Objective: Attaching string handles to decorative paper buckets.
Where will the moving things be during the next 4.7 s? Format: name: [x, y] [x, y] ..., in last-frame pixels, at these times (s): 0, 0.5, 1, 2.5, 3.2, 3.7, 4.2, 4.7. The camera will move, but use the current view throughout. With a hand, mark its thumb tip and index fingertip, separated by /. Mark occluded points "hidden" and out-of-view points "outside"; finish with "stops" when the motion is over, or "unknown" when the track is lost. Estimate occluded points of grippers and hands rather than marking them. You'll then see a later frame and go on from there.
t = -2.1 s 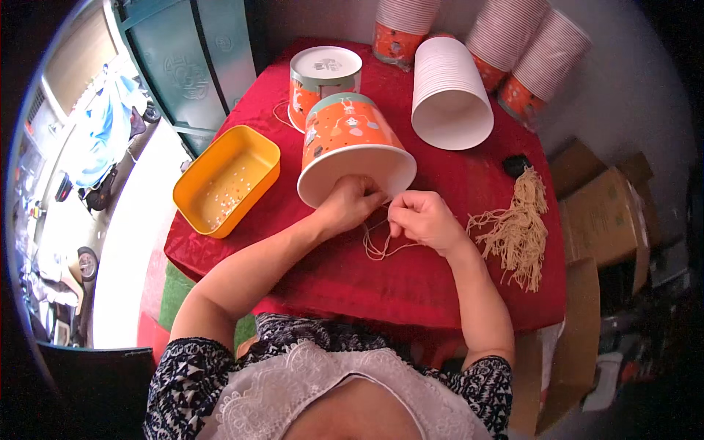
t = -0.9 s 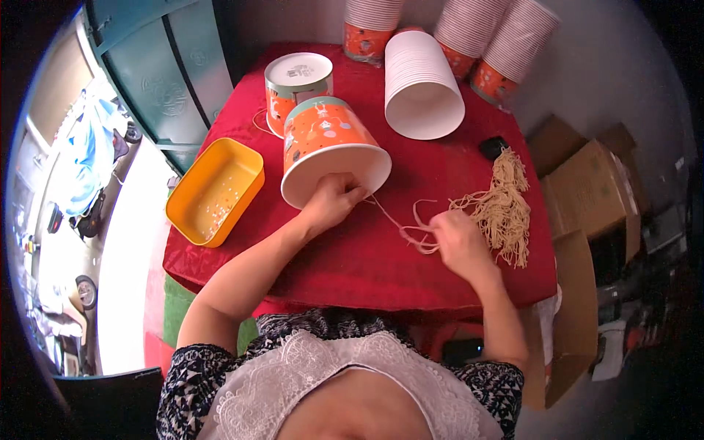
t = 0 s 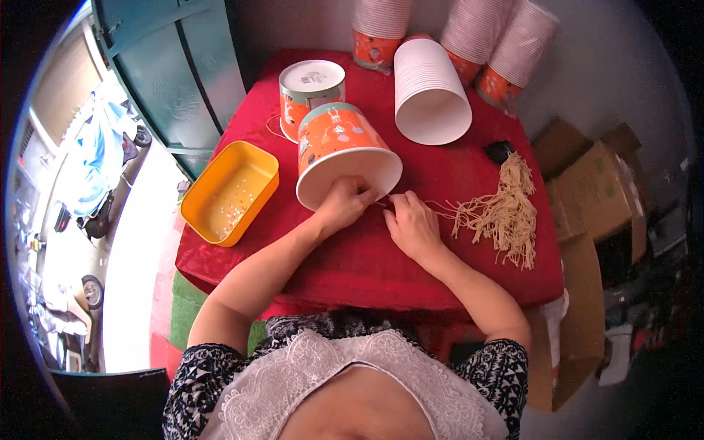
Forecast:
beige twine string: [431, 206] [431, 205] [388, 201] [428, 205] [428, 205] [428, 204] [429, 204] [422, 204]
left hand: [376, 193]/[371, 195] [372, 204]/[376, 198] [372, 206]/[374, 199] [371, 199]/[371, 199] [365, 195]/[370, 193] [365, 202]/[366, 198] stops
right hand: [391, 211]/[393, 203] [383, 204]/[386, 200] [391, 196]/[391, 191] [378, 208]/[382, 193] [377, 198]/[378, 194] [377, 197]/[380, 194] [377, 199]/[380, 196] [375, 205]/[377, 199]

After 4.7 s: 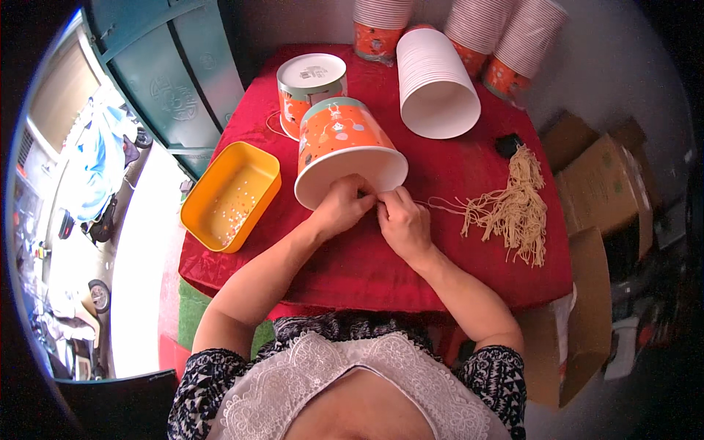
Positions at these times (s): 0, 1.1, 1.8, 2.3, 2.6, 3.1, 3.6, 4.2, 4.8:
orange patterned paper bucket: [348, 151] [349, 151] [349, 151] [348, 149] [355, 158] [365, 172] [285, 71] [376, 108] [351, 143]
beige twine string: [431, 202] [436, 202] [389, 206] [384, 202] [459, 210] hidden hidden [382, 171] [369, 189]
left hand: [371, 200]/[371, 196] [370, 203]/[370, 199] [369, 198]/[365, 197] [367, 196]/[362, 198] [383, 225]/[376, 219] [333, 191]/[302, 135] [232, 106]/[232, 90] [310, 137]/[301, 98] [308, 171]/[320, 170]
right hand: [382, 204]/[384, 198] [383, 200]/[383, 199] [397, 205]/[402, 207] [394, 197]/[401, 201] [401, 181]/[406, 191] [415, 177]/[417, 167] [505, 198]/[508, 200] [418, 211]/[421, 174] [386, 264]/[380, 275]

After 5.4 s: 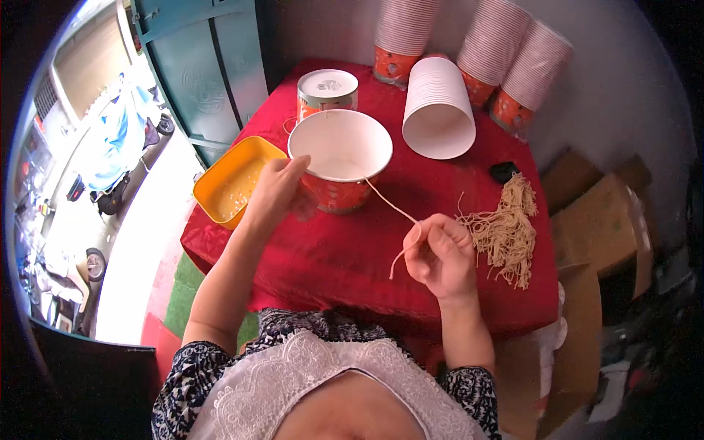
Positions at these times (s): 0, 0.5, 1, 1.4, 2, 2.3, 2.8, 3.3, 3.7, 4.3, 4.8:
beige twine string: [391, 205] [365, 180] [368, 181] [386, 168] [386, 153] [392, 156] [385, 155] [379, 169] [372, 172] stops
left hand: [304, 161]/[306, 179] [333, 207]/[329, 216] [332, 220]/[332, 220] [376, 217]/[375, 206] [374, 185]/[369, 185] [373, 169]/[370, 168] [339, 182]/[337, 167] [323, 177]/[331, 172] [317, 175]/[324, 172] [329, 168]/[335, 166] [357, 180]/[356, 182]
right hand: [438, 226]/[418, 239] [425, 203]/[409, 206] [365, 192]/[368, 198] [395, 170]/[386, 180] [407, 167]/[407, 144] [391, 169]/[384, 170] [409, 156]/[406, 156] [381, 196]/[388, 204] [377, 194]/[378, 203] [372, 191]/[376, 200] [369, 187]/[374, 195]

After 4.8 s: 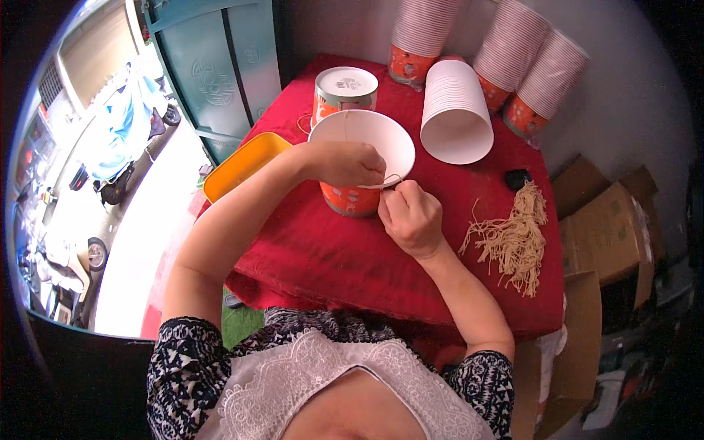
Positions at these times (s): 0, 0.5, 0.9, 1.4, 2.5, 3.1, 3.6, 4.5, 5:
orange patterned paper bucket: [361, 159] [361, 159] [371, 174] [384, 160] [367, 172] [373, 172] stops
beige twine string: [389, 179] [400, 179] [397, 210] [388, 153] [357, 182] [384, 191] [413, 193] [352, 216] [360, 214]
left hand: [377, 183]/[375, 185] [374, 186]/[368, 185] [372, 229]/[368, 226] [379, 211]/[376, 204] [377, 223]/[373, 222] [385, 215]/[381, 216] [385, 224]/[385, 224] [388, 217]/[385, 221] [387, 213]/[383, 212]
right hand: [389, 191]/[395, 200] [417, 200]/[416, 182] [414, 224]/[418, 228] [405, 205]/[407, 198] [405, 219]/[406, 206] [410, 220]/[406, 208] [430, 215]/[426, 197] [402, 212]/[401, 207] [398, 216]/[400, 214]

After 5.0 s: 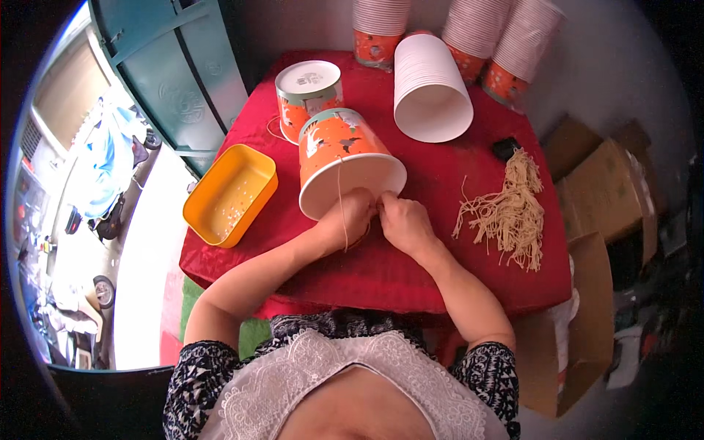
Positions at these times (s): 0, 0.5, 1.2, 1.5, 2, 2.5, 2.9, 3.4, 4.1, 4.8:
orange patterned paper bucket: [349, 164] [346, 162] [335, 167] stops
beige twine string: [343, 211] [350, 211] [339, 215] [337, 218] [337, 209] [322, 223] [322, 224] [322, 222] [327, 219] [331, 218]
left hand: [371, 206]/[368, 205] [376, 208]/[377, 199] [364, 212]/[359, 207] [361, 214]/[363, 205] [357, 212]/[358, 199] [353, 218]/[355, 203] [351, 218]/[350, 210] [346, 208]/[342, 204] [364, 207]/[361, 209] [358, 210]/[358, 207]
right hand: [383, 207]/[385, 205] [384, 207]/[383, 204] [377, 207]/[377, 205] [377, 201]/[375, 194] [375, 202]/[371, 193] [379, 204]/[367, 190] [372, 207]/[369, 200] [373, 218]/[375, 210] [377, 219]/[375, 212] [376, 212]/[376, 209]

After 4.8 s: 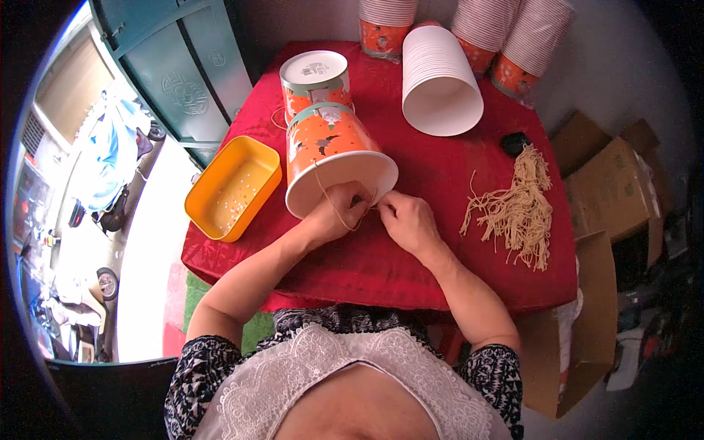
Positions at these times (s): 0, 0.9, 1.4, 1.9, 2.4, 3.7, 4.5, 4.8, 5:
beige twine string: [337, 211] [356, 205] [358, 212] [357, 207] [357, 212] [345, 205] [341, 201] stops
right hand: [383, 207]/[383, 203] [397, 214]/[403, 213] [393, 207]/[396, 211] [384, 216]/[393, 219] [389, 211]/[394, 209] [378, 206]/[384, 194] [371, 205]/[373, 201] stops

